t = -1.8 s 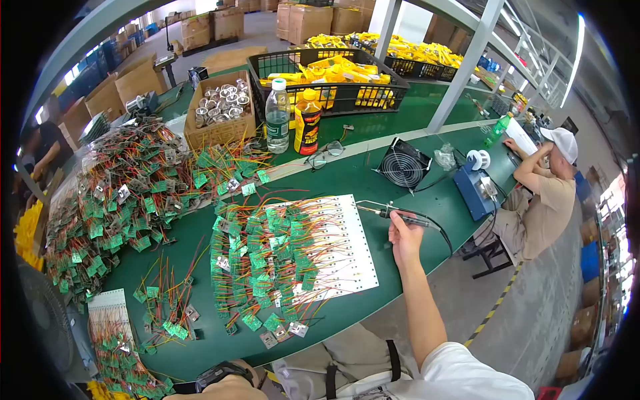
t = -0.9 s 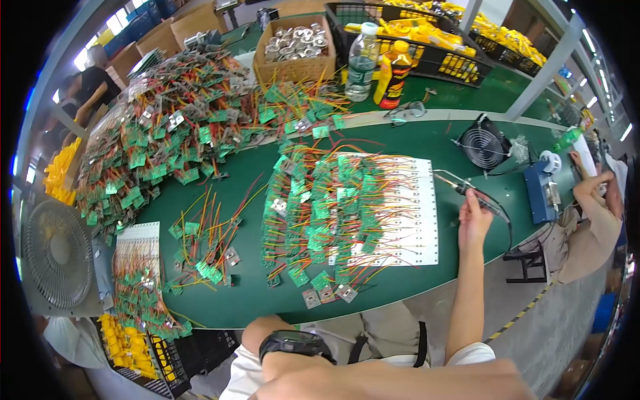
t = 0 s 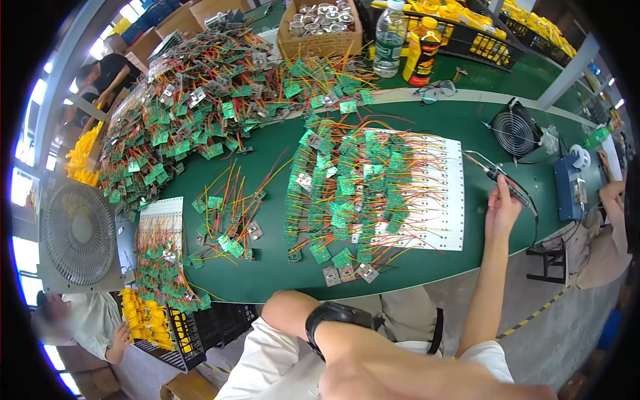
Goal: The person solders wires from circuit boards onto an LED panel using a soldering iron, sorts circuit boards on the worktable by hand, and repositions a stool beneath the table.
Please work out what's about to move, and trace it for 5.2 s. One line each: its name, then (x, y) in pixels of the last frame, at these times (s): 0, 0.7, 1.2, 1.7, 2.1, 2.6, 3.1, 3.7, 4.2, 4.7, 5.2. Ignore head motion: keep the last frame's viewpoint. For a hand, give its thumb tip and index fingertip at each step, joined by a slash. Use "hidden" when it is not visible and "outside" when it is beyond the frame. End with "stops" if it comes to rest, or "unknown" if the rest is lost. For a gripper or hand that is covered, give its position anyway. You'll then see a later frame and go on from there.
soldering iron: (503, 180) (503, 179) (502, 179) (503, 179) (511, 179) (512, 183) (505, 184) (500, 214) (495, 220) stops
left hand: (511, 392)/(526, 398) (530, 319)/(535, 323) outside (497, 368)/(496, 376) (436, 228)/(439, 221) (447, 218)/(446, 218) (438, 219)/(439, 216) (432, 218)/(437, 213) (429, 220)/(433, 213) stops
right hand: (502, 177)/(501, 174) (502, 178)/(501, 176) (502, 177)/(500, 175) (502, 177)/(502, 175) (510, 178)/(510, 173) (514, 179)/(509, 177) (503, 179)/(502, 178) (499, 213)/(500, 207) (496, 222)/(497, 214) (492, 222)/(494, 215) (491, 224)/(493, 216)

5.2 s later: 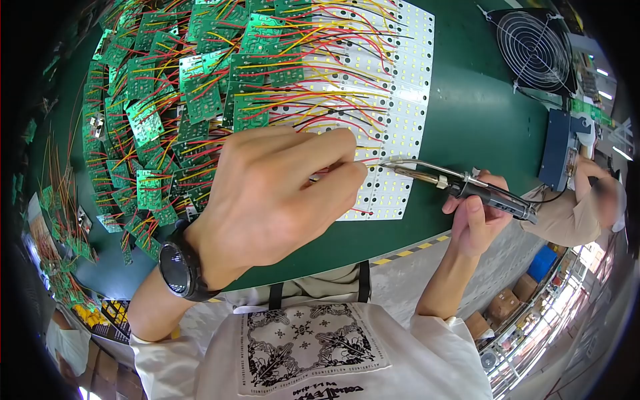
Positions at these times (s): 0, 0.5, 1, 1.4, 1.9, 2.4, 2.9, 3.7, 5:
soldering iron: (476, 191) (484, 187) (486, 185) (483, 188) (479, 192) (473, 195) (472, 193) (491, 183) (536, 139)
left hand: (333, 181)/(345, 171) (334, 181)/(345, 172) (347, 220)/(358, 208) (356, 201)/(363, 191) (348, 187)/(360, 181) (345, 183)/(356, 176) (339, 184)/(348, 176) (352, 193)/(353, 187) (343, 227)/(343, 213)
right hand: (472, 200)/(477, 179) (485, 198)/(488, 174) (489, 189)/(492, 171) (486, 189)/(491, 169) (483, 197)/(484, 176) (473, 200)/(478, 180) (471, 199)/(475, 179) (489, 182)/(493, 165) (539, 140)/(534, 132)

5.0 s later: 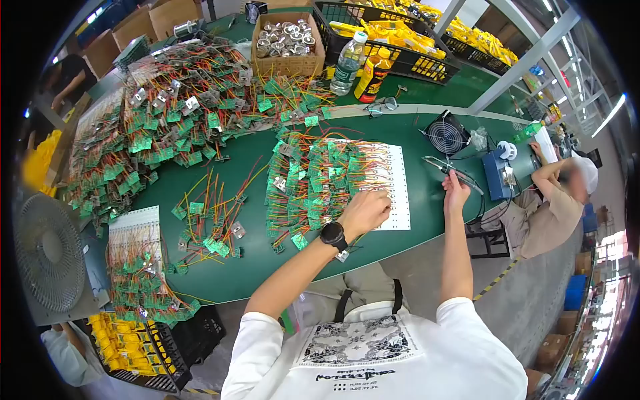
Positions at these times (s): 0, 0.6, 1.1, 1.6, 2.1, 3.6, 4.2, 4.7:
small green circuit board with wires: hidden hidden hidden hidden hidden (234, 310) (262, 291) (307, 251)
left hand: (388, 210)/(386, 207) (402, 217)/(410, 203) (416, 260)/(412, 237) (336, 298)/(331, 285) (263, 297)/(265, 298) (226, 305)/(226, 302) (250, 280)/(250, 274) (373, 204)/(375, 199)

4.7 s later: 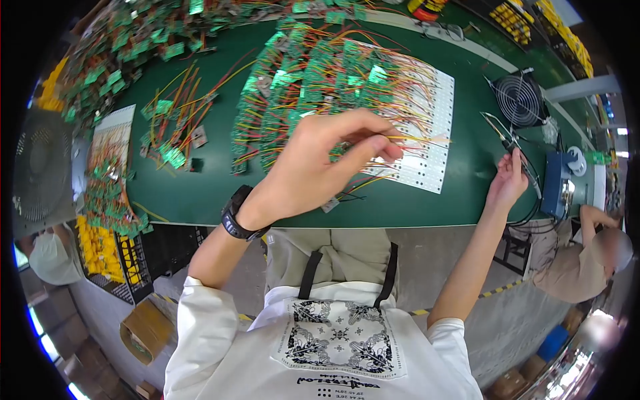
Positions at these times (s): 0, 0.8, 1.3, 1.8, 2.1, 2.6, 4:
soldering iron: (514, 150) (504, 165) (483, 175) (480, 175) (480, 174) (486, 174) (480, 177)
small green circuit board with wires: (260, 185) (382, 130) (379, 133) (378, 133) (378, 134) (378, 134) (370, 129)
left hand: (379, 136)/(387, 129) (405, 166)/(415, 156) (398, 166)/(413, 152) (397, 166)/(411, 151) (397, 167)/(411, 152) (398, 166)/(411, 153) (402, 169)/(414, 159)
right hand: (517, 153)/(515, 148) (508, 165)/(508, 159) (484, 175)/(486, 167) (480, 175)/(482, 169) (479, 175)/(482, 168) (487, 171)/(488, 162) (481, 177)/(485, 168)

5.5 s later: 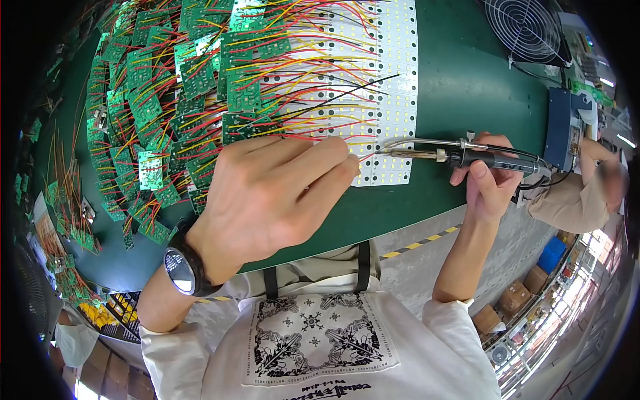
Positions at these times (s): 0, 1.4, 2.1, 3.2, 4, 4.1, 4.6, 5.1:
soldering iron: (474, 159) (519, 134) (536, 120) (539, 100) (536, 101) stops
small green circuit board with wires: (255, 127) (241, 130) hidden hidden hidden hidden hidden hidden
loose bunch of wired circuit boards: (74, 227) (74, 227) (74, 227) (74, 227) (74, 227) (76, 226) (88, 228) (81, 225)
left hand: (324, 181)/(346, 162) (325, 186)/(335, 169) (289, 206)/(318, 187) (238, 230)/(216, 209) (104, 272)/(75, 273) (88, 261)/(60, 266) (96, 271)/(75, 271) (44, 217)/(35, 211)
right hand: (474, 163)/(478, 142) (520, 135)/(519, 123) (540, 124)/(532, 111) (540, 103)/(534, 95) stops

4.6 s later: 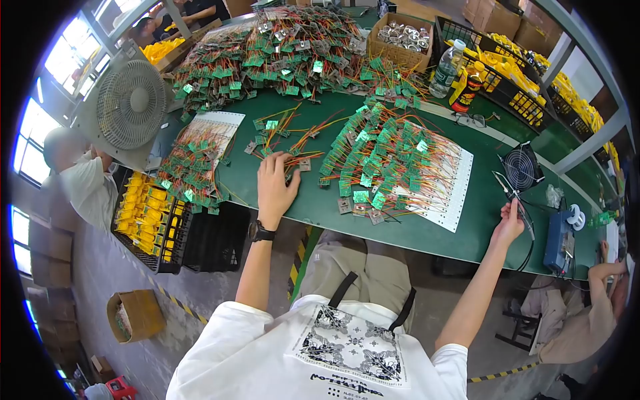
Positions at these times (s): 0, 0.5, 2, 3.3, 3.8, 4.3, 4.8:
small green circuit board with wires: (271, 125) (268, 122) (282, 121) (406, 71) (435, 103) (443, 86) (453, 100)
left hand: (296, 171)/(290, 155) (272, 124)/(266, 114) (286, 125)/(287, 116) (421, 67)/(413, 63) (439, 89)/(438, 89) (444, 68)/(443, 64) (448, 82)/(458, 79)

